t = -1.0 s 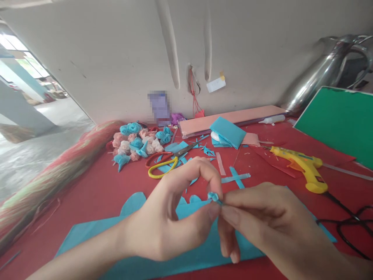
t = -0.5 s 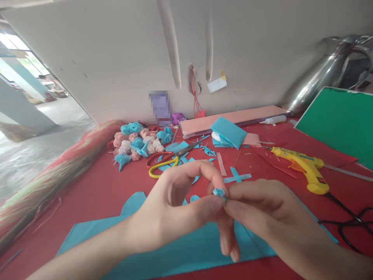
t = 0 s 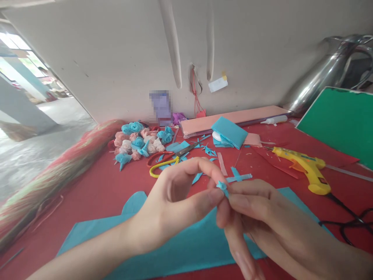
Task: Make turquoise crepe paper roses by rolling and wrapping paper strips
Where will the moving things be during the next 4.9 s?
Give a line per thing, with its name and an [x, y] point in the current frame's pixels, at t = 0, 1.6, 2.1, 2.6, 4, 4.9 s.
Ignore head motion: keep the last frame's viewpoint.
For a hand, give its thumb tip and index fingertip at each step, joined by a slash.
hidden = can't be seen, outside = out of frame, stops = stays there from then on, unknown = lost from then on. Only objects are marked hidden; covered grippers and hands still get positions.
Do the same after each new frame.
turquoise paper rosebud on wire stem: [223, 187] [226, 197] [225, 196] [226, 204] [233, 194] [230, 196]
right hand: [216, 193]/[222, 226] [220, 202]/[232, 239] [221, 202]/[232, 239] [232, 215]/[258, 266] [229, 204]/[228, 234] [223, 204]/[234, 237]

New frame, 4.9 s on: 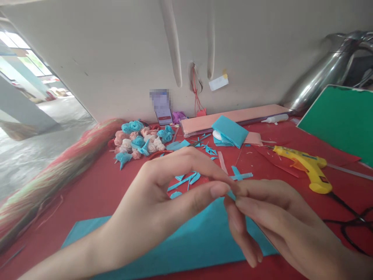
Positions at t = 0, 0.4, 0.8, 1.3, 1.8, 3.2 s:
turquoise paper rosebud on wire stem: [231, 195] [233, 200] [233, 193] [233, 190] [234, 188] [236, 188]
left hand: [229, 189]/[234, 194] [230, 195]/[234, 198] [234, 207]/[245, 194] [236, 199]/[247, 192] [238, 190]/[248, 193] [238, 191]/[275, 195]
right hand: [225, 203]/[236, 237] [228, 207]/[246, 246] [228, 201]/[246, 241] [223, 202]/[232, 238] [227, 204]/[228, 245] [220, 201]/[210, 236]

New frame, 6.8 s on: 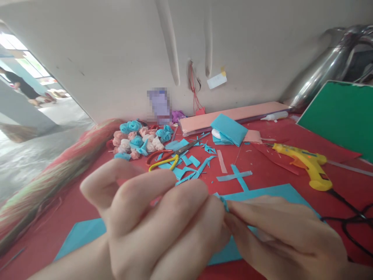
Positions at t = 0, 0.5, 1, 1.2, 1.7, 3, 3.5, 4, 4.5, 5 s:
turquoise paper rosebud on wire stem: [224, 205] [229, 197] [225, 202] [227, 202] [233, 198] [221, 189] [218, 171] [191, 212] stops
right hand: [223, 218]/[219, 217] [232, 204]/[238, 239] [226, 203]/[225, 226] [230, 206]/[228, 230] [229, 201]/[226, 223] [220, 198]/[222, 217] [215, 180]/[220, 204] [191, 220]/[194, 231] [190, 223]/[195, 236] [190, 223]/[195, 235]

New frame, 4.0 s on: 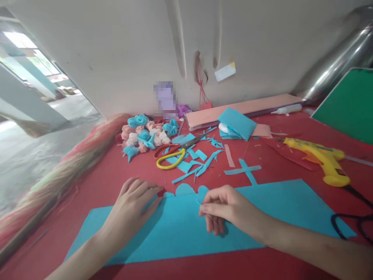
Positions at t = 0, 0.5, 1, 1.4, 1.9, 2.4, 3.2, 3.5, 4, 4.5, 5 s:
turquoise paper rosebud on wire stem: [199, 201] [197, 205] [198, 204] [198, 203] [209, 186] [245, 214] [243, 195] [241, 196] [233, 192] [229, 178] [237, 188]
turquoise crepe paper petal: [168, 195] [168, 195] [168, 195] [169, 195] [180, 191] [229, 183] [241, 187] [240, 190] [235, 188] [228, 180] [240, 194]
left hand: [158, 198]/[164, 192] [161, 199]/[164, 202] [159, 201]/[167, 203] [157, 199]/[163, 199] [172, 186]/[171, 191] [213, 174]/[221, 180] [228, 186]/[252, 192] [230, 188]/[256, 198] [218, 191]/[252, 198] [210, 185]/[256, 193] [239, 199]/[255, 208]
right hand: [199, 209]/[203, 220] [198, 212]/[204, 224] [198, 212]/[204, 223] [199, 212]/[204, 224] [203, 194]/[203, 207] [237, 204]/[220, 214] [236, 193]/[230, 208] [236, 193]/[232, 208] [230, 185]/[227, 201] [223, 183]/[228, 202] [230, 211]/[237, 237]

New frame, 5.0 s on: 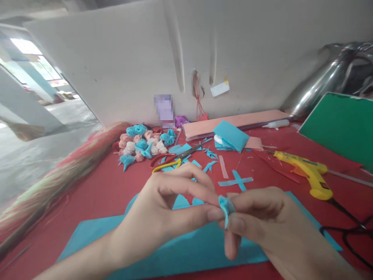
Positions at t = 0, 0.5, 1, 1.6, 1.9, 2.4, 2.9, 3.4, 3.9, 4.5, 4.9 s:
turquoise paper rosebud on wire stem: [223, 202] [221, 199] [221, 198] [221, 199] [221, 201] [222, 204] [224, 207] [224, 208] [224, 213] [228, 205] [221, 213]
turquoise crepe paper petal: [226, 208] [225, 205] [225, 200] [226, 202] [225, 203] [224, 204] [226, 209] [227, 210] [226, 214] [229, 205] [224, 213]
left hand: [225, 213]/[236, 221] [218, 206]/[220, 216] [221, 205]/[226, 213] [221, 206]/[227, 209] [220, 208]/[225, 213] [191, 201]/[221, 211] [196, 205]/[214, 216] [212, 202]/[218, 215] [216, 202]/[212, 219] [214, 200]/[217, 205] [217, 218]/[228, 208]
right hand: [217, 224]/[222, 248] [211, 228]/[220, 239] [219, 211]/[220, 234] [212, 215]/[203, 209] [219, 214]/[220, 229] [224, 214]/[218, 243] [218, 221]/[222, 256] [221, 212]/[223, 227] [227, 218]/[218, 218] [218, 209]/[214, 220] [221, 213]/[220, 230]

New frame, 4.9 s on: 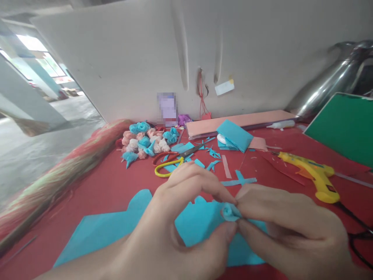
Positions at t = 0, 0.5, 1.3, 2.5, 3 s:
turquoise paper rosebud on wire stem: [229, 212] [228, 216] [222, 230] [224, 206] [232, 223]
turquoise crepe paper petal: [231, 212] [231, 217] [223, 231] [224, 206] [232, 223]
left hand: [225, 216]/[237, 207] [217, 222]/[237, 220] [217, 233]/[227, 242] [227, 211]/[227, 211] [223, 215]/[228, 225]
right hand: [228, 212]/[228, 229] [236, 220]/[245, 244] [238, 230]/[235, 242] [221, 204]/[215, 230] [226, 223]/[219, 230]

